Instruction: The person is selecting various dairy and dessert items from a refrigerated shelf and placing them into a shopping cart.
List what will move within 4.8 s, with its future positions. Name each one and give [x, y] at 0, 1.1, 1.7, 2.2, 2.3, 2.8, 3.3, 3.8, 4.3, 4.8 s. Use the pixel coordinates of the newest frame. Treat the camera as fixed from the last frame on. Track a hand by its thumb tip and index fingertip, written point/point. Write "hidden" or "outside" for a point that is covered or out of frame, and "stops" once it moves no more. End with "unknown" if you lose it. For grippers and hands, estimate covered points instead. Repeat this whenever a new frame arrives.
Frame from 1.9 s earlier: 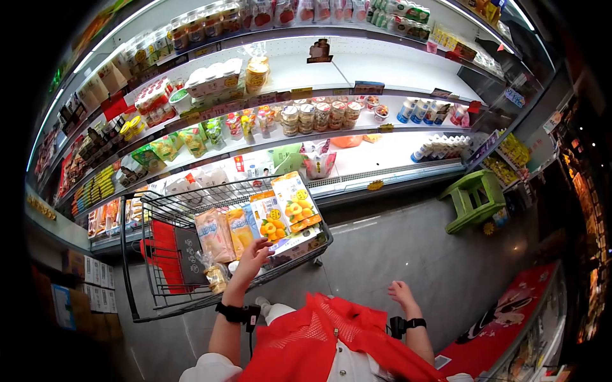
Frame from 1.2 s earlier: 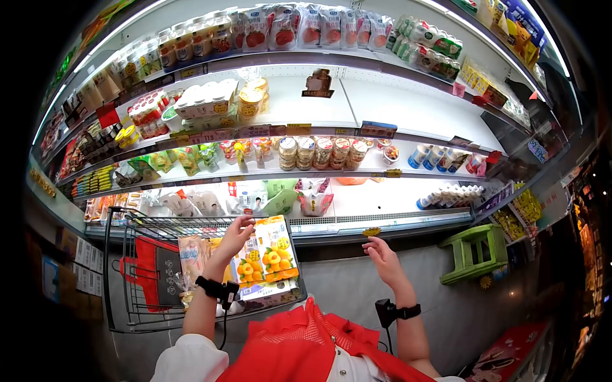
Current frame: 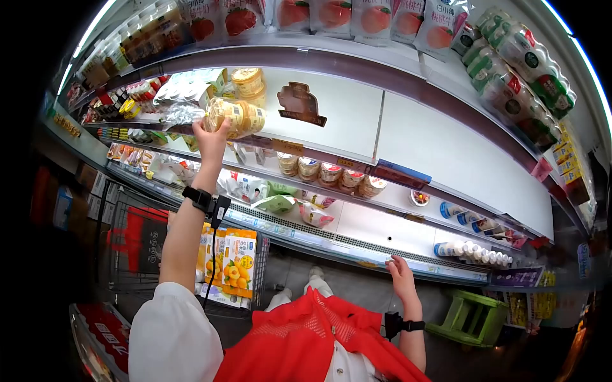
bagged yellow yogurt cups: [234, 117] [178, 318] [157, 310] [191, 270] [198, 274] [208, 286] [197, 284] stops
left hand: [228, 116]/[205, 114] [164, 330]/[166, 313] [158, 327]/[150, 306] [136, 284]/[134, 273] [134, 280]/[134, 270] [127, 269]/[129, 258] [126, 269]/[128, 258] [116, 259]/[120, 252] [127, 270]/[128, 260] [168, 308]/[166, 294]
right hand: [391, 262]/[392, 255] [173, 329]/[179, 310] [148, 309]/[156, 297] [180, 261]/[189, 256] [189, 267]/[198, 262] [202, 280]/[214, 278] [194, 281]/[200, 282] [197, 280]/[201, 282] [266, 373]/[262, 369] outside

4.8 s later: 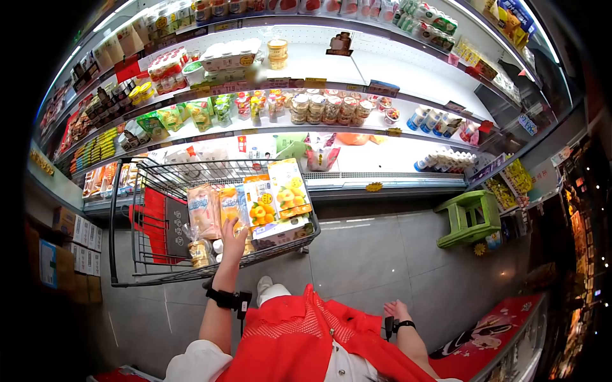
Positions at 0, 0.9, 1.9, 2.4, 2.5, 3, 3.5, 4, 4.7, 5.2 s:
bagged yellow yogurt cups: [277, 53] [277, 53] [281, 55] [305, 112] [301, 127] [309, 191] [312, 191] [226, 222] [213, 253] [214, 253]
left hand: [245, 227]/[237, 217] [292, 84]/[278, 79] [286, 50]/[271, 55] [285, 103]/[294, 101] [282, 115]/[295, 113] [287, 179]/[294, 177] [322, 207]/[302, 196] [221, 241]/[207, 222] [162, 261]/[153, 249] [167, 251]/[162, 237]
right hand: [398, 293]/[390, 295] [407, 188]/[404, 193] [408, 146]/[406, 149] [372, 124]/[366, 125] [355, 127]/[348, 128] [314, 189]/[306, 176] [315, 192]/[315, 176] [224, 213]/[227, 211] [207, 251]/[220, 248] [207, 252]/[221, 256]

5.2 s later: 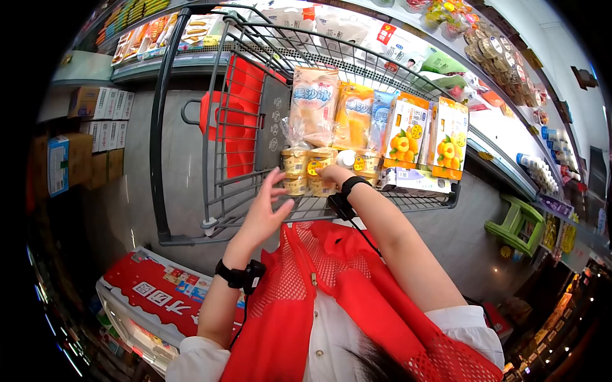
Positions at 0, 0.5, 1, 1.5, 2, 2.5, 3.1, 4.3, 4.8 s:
bagged yellow yogurt cups: [322, 172] [308, 172] stops
pink three-cup yogurt pack: hidden hidden hidden hidden hidden hidden hidden outside [555, 38]
wire shopping cart with red seat: [306, 137] [311, 133] [314, 136] [315, 132] [316, 128] [304, 118] [309, 115] [289, 126] [289, 126]
left hand: [286, 198]/[274, 165] [272, 213]/[280, 208] [271, 212]/[279, 208] [266, 210]/[273, 208] [262, 213]/[271, 209] [253, 208]/[259, 202] [355, 200]/[353, 190] unknown
right hand: [313, 167]/[326, 173] [414, 216]/[406, 202] [413, 208]/[405, 201] [406, 208]/[397, 203] [408, 207]/[396, 200] [449, 213]/[446, 206] [470, 269]/[467, 266] [533, 15]/[524, 8] [556, 48]/[551, 39]

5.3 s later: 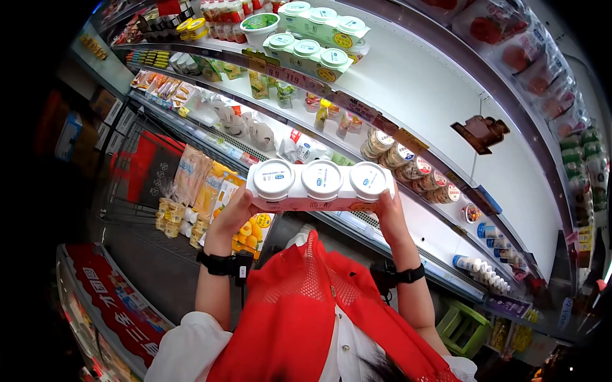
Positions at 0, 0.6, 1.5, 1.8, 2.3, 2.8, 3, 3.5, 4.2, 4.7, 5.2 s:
pink three-cup yogurt pack: [320, 186] [306, 317] [154, 281] [197, 217] [174, 169] stops
left hand: [244, 189]/[272, 168] [257, 328]/[259, 301] [118, 322]/[118, 305] [112, 284]/[116, 273] [105, 230]/[110, 224] [107, 200]/[113, 192] [105, 199]/[111, 190] [115, 198]/[117, 184] [171, 283]/[171, 266] [182, 265]/[182, 248] [264, 243]/[267, 222]
right hand: [382, 186]/[378, 166] [357, 320]/[353, 304] [146, 284]/[151, 277] [187, 210]/[199, 214] [166, 169]/[179, 166] [167, 171]/[181, 161] [169, 172]/[182, 160] [168, 223]/[182, 216] [257, 370]/[268, 367] [287, 365]/[300, 357] [366, 346]/[369, 337]

